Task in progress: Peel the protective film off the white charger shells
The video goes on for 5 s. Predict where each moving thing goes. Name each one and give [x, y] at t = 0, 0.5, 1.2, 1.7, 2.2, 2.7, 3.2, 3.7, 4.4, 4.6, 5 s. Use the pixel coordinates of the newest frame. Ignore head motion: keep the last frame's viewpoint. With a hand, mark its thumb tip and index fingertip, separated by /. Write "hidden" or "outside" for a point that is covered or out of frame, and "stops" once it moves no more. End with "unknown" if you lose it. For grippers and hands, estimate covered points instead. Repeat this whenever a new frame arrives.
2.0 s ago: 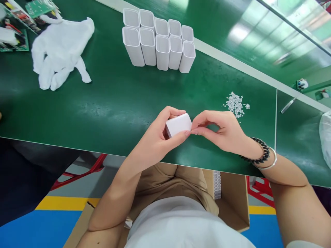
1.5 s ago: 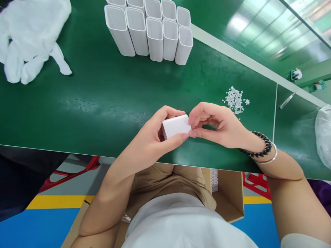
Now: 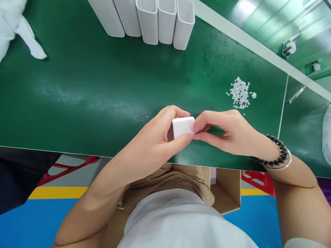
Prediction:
white charger shell: [184, 127] [201, 139] [203, 136] [204, 133] [204, 132] [204, 133] [203, 134] [201, 133] [209, 148] [213, 154] [214, 162]
left hand: [195, 134]/[192, 126] [219, 155]/[211, 132] [223, 143]/[213, 136] [226, 136]/[211, 131] [224, 135]/[209, 128] [224, 135]/[210, 128] [220, 129]/[209, 129] [219, 131]/[208, 129] [220, 160]/[219, 138] [226, 163]/[223, 142] [229, 177]/[227, 148]
right hand: [197, 135]/[199, 138] [225, 152]/[226, 164] [224, 146]/[225, 143] [225, 145]/[227, 138] [229, 143]/[225, 137] [228, 142]/[226, 138] [220, 145]/[223, 138] [216, 141]/[221, 139] [231, 160]/[239, 171] [232, 167]/[244, 179] [236, 179]/[252, 194]

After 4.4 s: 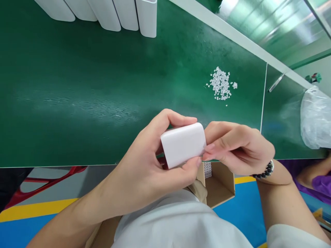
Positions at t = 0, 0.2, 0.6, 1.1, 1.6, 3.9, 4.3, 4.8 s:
white charger shell: hidden hidden [192, 161] [193, 167] [186, 153] [215, 169] stops
left hand: [196, 156]/[194, 133] [200, 159]/[197, 137] [205, 174]/[200, 143] [209, 176]/[206, 148] [193, 161]/[189, 135] [209, 151]/[203, 160] [212, 158]/[208, 162] [207, 155]/[204, 160]
right hand: [206, 155]/[213, 167] [208, 163]/[218, 175] [211, 176]/[226, 190] [211, 178]/[223, 194] [204, 163]/[200, 160] [198, 170]/[207, 163] [200, 169]/[207, 164] [202, 169]/[209, 164]

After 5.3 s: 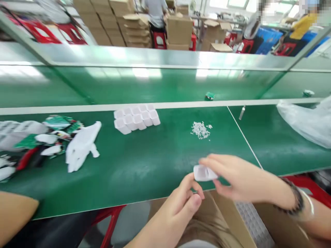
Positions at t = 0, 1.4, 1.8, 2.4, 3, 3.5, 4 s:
white charger shell: [205, 173] [139, 100] stops
white charger shell: hidden [159, 156] [151, 159] [156, 151] [182, 161] [173, 154] [163, 153]
left hand: [200, 192]/[205, 186] [162, 164]/[155, 147] [154, 162]/[153, 151] [158, 157]/[155, 141] [183, 168]/[181, 152] [174, 158]/[166, 149] [160, 152]/[163, 148]
right hand: [218, 178]/[198, 168] [165, 167]/[152, 130] [165, 150]/[161, 146] [192, 127]/[187, 119] [209, 124]/[209, 125] [208, 125]/[208, 127] [204, 128]/[204, 132]

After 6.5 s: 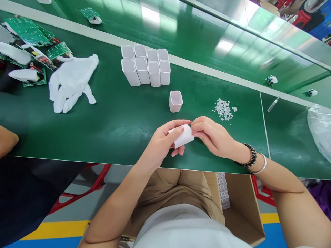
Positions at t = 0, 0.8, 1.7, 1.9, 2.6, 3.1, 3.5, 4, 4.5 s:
left hand: [188, 126]/[192, 125] [189, 128]/[193, 126] [190, 130]/[194, 127] [192, 132]/[195, 128] [192, 133]/[194, 130] [193, 143]/[195, 126] stops
right hand: [196, 134]/[193, 138] [198, 133]/[195, 140] [194, 140]/[196, 134] [194, 141]/[198, 138] [194, 142]/[197, 141] [195, 137]/[200, 143] [195, 140]/[199, 146] stops

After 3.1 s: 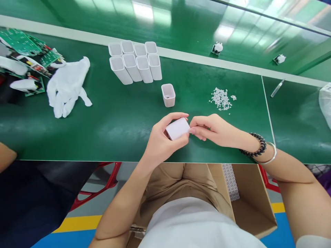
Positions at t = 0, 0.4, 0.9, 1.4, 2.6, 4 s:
white charger shell: [178, 129] [180, 128] [181, 129] [184, 128] hidden [162, 146]
left hand: [189, 135]/[189, 118] [188, 136]/[188, 121] [187, 135]/[187, 121] [187, 136]/[186, 122] [183, 135]/[178, 108] [181, 144]/[177, 124]
right hand: [190, 130]/[196, 135] [191, 133]/[196, 138] [190, 134]/[194, 139] [191, 135]/[194, 140] [182, 135]/[186, 135] [181, 145]/[190, 142]

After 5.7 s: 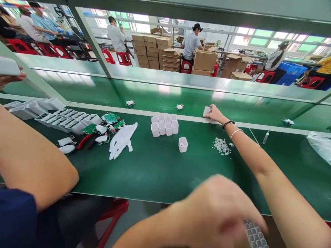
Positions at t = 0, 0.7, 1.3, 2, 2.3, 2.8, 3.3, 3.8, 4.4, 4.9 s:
white charger shell: [207, 112] [177, 112] [177, 112] [177, 112] [177, 112] [177, 112] [150, 103] [177, 143] [179, 142] [180, 138]
white charger shell: [183, 145] [189, 148] [191, 147] [183, 145] [183, 144] [189, 151] [167, 140] [175, 163] [176, 164] [177, 160]
right hand: [206, 116]/[209, 107] [225, 137]/[224, 137] [226, 138]/[227, 140] [219, 133]/[220, 131] [196, 137]/[195, 135] [178, 111]/[171, 104] [165, 110]/[163, 106] [192, 148]/[183, 145] [196, 143]/[190, 134] [200, 149]/[197, 150]

